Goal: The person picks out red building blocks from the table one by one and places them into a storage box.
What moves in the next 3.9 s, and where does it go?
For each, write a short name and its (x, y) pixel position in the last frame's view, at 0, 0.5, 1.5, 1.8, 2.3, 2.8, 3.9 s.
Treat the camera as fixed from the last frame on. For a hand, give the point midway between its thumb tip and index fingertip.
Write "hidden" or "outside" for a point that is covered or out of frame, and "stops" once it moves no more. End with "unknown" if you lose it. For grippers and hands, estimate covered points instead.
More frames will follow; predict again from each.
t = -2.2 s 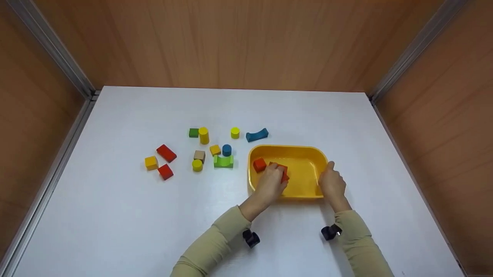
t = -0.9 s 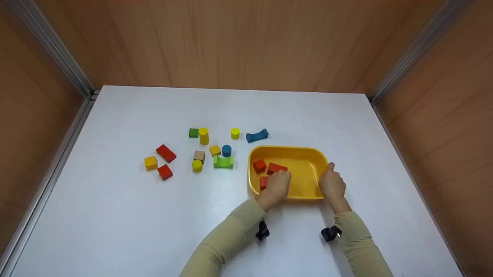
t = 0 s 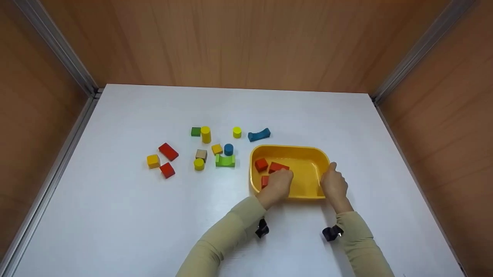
left hand: (284, 184) (285, 180) (247, 171) (231, 170) (205, 175) (182, 173) (166, 172)

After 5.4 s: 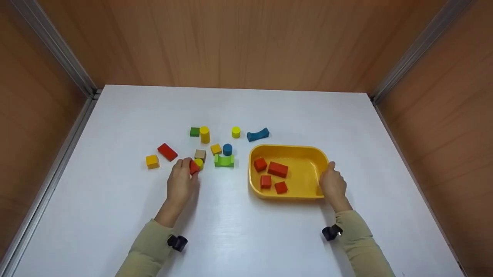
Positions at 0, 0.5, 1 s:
red cube block: (193, 167) (215, 163) (240, 161)
left hand: (192, 169) (214, 164) (239, 161)

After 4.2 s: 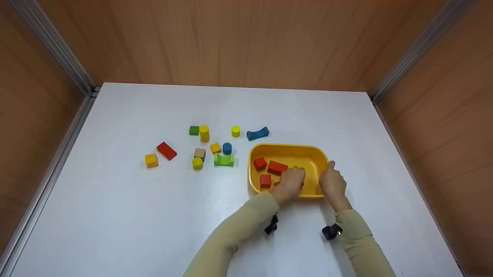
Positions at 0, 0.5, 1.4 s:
left hand: (298, 181) (298, 178) (269, 167)

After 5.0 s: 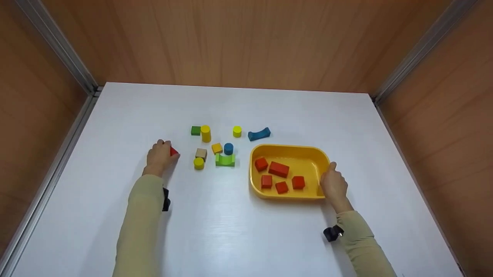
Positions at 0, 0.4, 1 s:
left hand: (170, 150) (169, 147) (174, 141)

